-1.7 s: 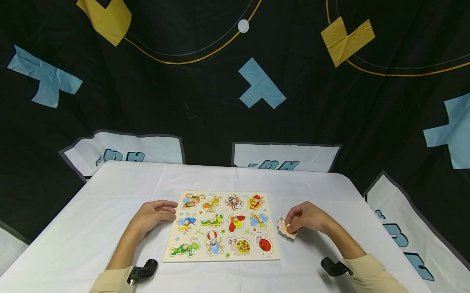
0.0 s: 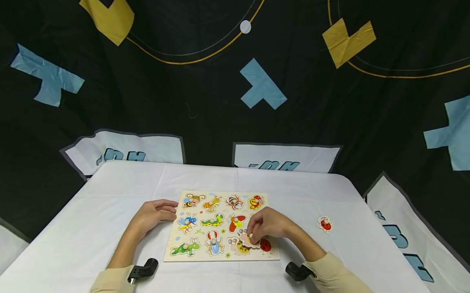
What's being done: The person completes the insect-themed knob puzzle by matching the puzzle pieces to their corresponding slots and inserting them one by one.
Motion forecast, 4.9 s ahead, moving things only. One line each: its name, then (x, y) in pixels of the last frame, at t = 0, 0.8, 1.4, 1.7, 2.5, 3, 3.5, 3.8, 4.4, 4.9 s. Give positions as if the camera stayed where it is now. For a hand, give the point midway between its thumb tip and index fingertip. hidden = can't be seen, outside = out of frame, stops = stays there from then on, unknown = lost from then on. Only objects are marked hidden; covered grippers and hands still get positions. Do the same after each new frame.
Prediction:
wooden snail puzzle piece: (250, 239) (241, 246) stops
right hand: (245, 237) (236, 243) (235, 244) (234, 244) (234, 245) (235, 245) (234, 245) (234, 245) (237, 242) (245, 233)

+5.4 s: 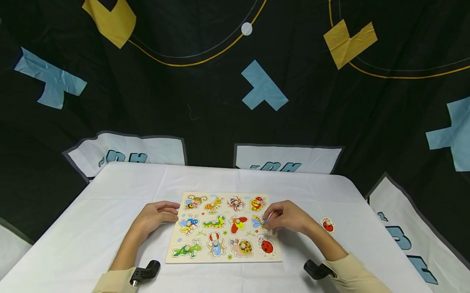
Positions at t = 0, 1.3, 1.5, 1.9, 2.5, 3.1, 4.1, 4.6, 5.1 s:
red ladybug puzzle piece: (328, 225) (328, 225) (328, 225) (328, 225) (327, 225) (327, 226) (326, 225) (321, 225) (315, 225)
right hand: (259, 223) (304, 211) (309, 211) (316, 215) (319, 221) (319, 222) (318, 221) (312, 220) (306, 220)

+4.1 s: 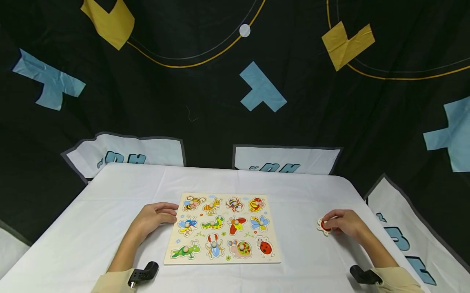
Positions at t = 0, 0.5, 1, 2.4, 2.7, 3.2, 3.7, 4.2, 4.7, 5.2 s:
red ladybug puzzle piece: (324, 226) (319, 226) (313, 226) (290, 230) (285, 233) (276, 236) (269, 241) (266, 245) stops
right hand: (317, 222) (311, 221) (305, 221) (282, 226) (276, 229) (269, 233) (261, 238) (258, 242) stops

